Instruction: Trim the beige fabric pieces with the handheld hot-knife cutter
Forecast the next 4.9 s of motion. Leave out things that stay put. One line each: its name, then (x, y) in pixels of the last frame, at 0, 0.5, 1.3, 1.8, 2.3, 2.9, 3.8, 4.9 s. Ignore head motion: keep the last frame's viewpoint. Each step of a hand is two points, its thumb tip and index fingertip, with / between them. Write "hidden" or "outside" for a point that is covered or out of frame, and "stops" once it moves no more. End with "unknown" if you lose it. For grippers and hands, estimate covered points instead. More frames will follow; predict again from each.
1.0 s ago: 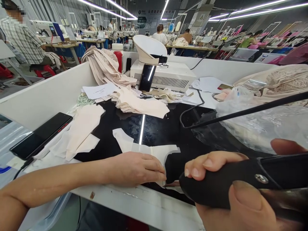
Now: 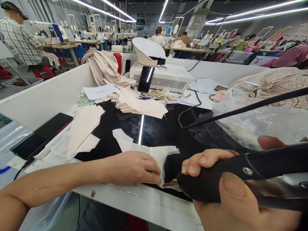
black handheld hot-knife cutter: (255, 177) outside (286, 133) (283, 135) (280, 134) (288, 141) (302, 150) (283, 142)
pale beige fabric piece: (147, 153) (149, 158) (142, 159) (142, 159) (142, 159) (142, 160) (149, 166) (149, 167)
left hand: (153, 175)/(159, 183) (146, 172)/(162, 182) (166, 168)/(169, 162) (169, 168)/(170, 162) (166, 168)/(170, 162) (166, 168)/(169, 162) (164, 166)/(164, 166) (162, 165)/(164, 166)
right hand: (218, 161)/(250, 137) (248, 136)/(297, 140) (230, 126)/(245, 130) (229, 127)/(241, 132) (228, 126)/(240, 131) (231, 132)/(245, 128) (237, 135)/(269, 127) (229, 131)/(265, 124)

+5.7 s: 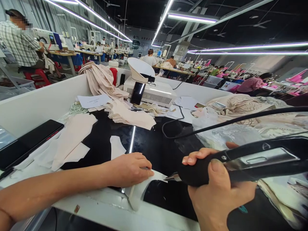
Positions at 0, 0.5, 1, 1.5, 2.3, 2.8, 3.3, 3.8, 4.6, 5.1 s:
black handheld hot-knife cutter: (241, 164) (242, 165) (245, 179) (243, 184) (233, 172) (217, 160) (214, 152) (209, 149) (203, 144) (213, 147)
pale beige fabric piece: (136, 178) (136, 177) (134, 169) (135, 166) (135, 163) stops
left hand: (148, 175)/(150, 175) (145, 171)/(151, 173) (129, 175)/(142, 179) (139, 177)/(141, 178) (156, 220)/(156, 181) (156, 221)/(155, 182) (153, 221)/(156, 183) (154, 214)/(155, 180) (148, 214)/(149, 180) (147, 212)/(148, 180)
right hand: (202, 150)/(225, 144) (200, 151)/(224, 147) (198, 159)/(232, 160) (192, 161)/(231, 166) (200, 153)/(230, 147) (188, 146)/(213, 142) (183, 140)/(205, 135) (177, 139)/(197, 136) (175, 136)/(191, 137) (179, 138)/(194, 139)

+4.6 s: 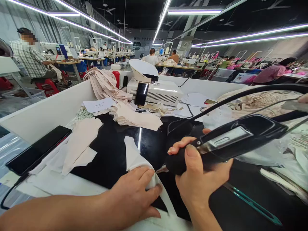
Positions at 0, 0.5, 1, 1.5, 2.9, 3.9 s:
black handheld hot-knife cutter: (217, 146) (229, 149) (216, 147) (225, 143) (271, 189) (254, 189)
pale beige fabric piece: (144, 167) (144, 166) (143, 164) (148, 167) (144, 170) (138, 175)
left hand: (161, 222)/(159, 185) (159, 220)/(158, 185) (163, 207)/(160, 183) (135, 168)/(138, 170) (159, 194)/(164, 198) (153, 189)/(162, 196)
right hand: (184, 138)/(202, 138) (189, 140)/(207, 140) (187, 139)/(201, 135) (191, 138)/(200, 139) (216, 169)/(236, 162) (205, 165)/(227, 156)

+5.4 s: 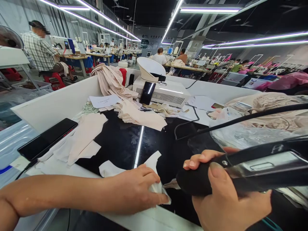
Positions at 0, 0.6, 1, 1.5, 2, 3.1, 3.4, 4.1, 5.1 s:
black handheld hot-knife cutter: (243, 172) (243, 178) (234, 168) (227, 156) (223, 156) (226, 153) (218, 148) (214, 139) (230, 127)
pale beige fabric piece: (142, 180) (141, 195) (142, 194) (140, 194) (137, 185) (135, 185) stops
left hand: (156, 197)/(165, 197) (152, 193)/(154, 186) (153, 194)/(156, 186) (152, 196)/(154, 188) (149, 167)/(152, 169) (143, 186)/(152, 175) (144, 187)/(152, 176) (144, 187)/(153, 175) (154, 177)/(151, 176)
right hand: (200, 155)/(226, 150) (199, 159)/(225, 153) (194, 154)/(221, 147) (188, 142)/(211, 141) (190, 144)/(210, 142) (191, 140)/(210, 139) (187, 137)/(205, 138) (184, 130)/(199, 135) (221, 189)/(219, 170)

